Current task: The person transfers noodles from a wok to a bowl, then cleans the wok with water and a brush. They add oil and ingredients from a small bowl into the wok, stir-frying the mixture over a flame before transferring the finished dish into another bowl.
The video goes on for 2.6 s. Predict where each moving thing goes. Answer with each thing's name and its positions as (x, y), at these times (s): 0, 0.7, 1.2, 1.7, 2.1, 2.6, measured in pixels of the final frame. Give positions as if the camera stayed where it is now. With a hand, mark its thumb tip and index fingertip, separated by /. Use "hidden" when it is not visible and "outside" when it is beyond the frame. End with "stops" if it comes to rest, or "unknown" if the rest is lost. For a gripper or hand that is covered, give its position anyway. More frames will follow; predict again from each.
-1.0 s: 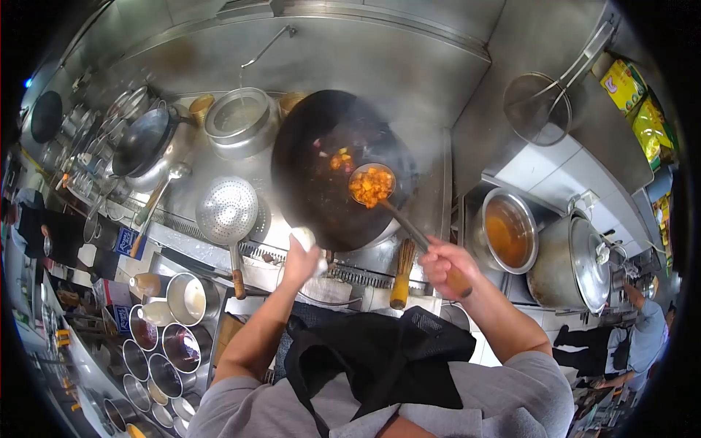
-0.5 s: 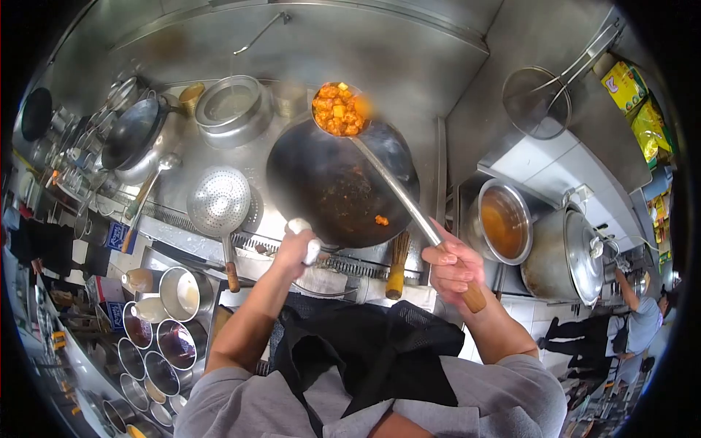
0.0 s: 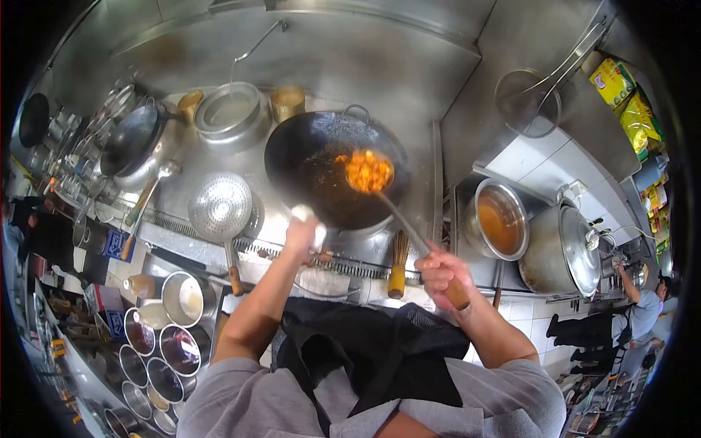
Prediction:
black wok: (336, 171) (355, 167) (319, 197) hidden hidden hidden
metal ladle with wooden handle: (403, 221) (395, 180) (259, 247) outside outside outside
small white cloth: (310, 223) (314, 216) (291, 424) outside outside outside
orange stir-fried food: (368, 172) (359, 124) (189, 233) outside outside outside
left hand: (317, 222)/(314, 216) (318, 202)/(321, 208) (290, 418)/(281, 428) outside outside outside
right hand: (436, 252)/(419, 234) (440, 226)/(418, 203) (354, 271)/(322, 247) outside outside outside

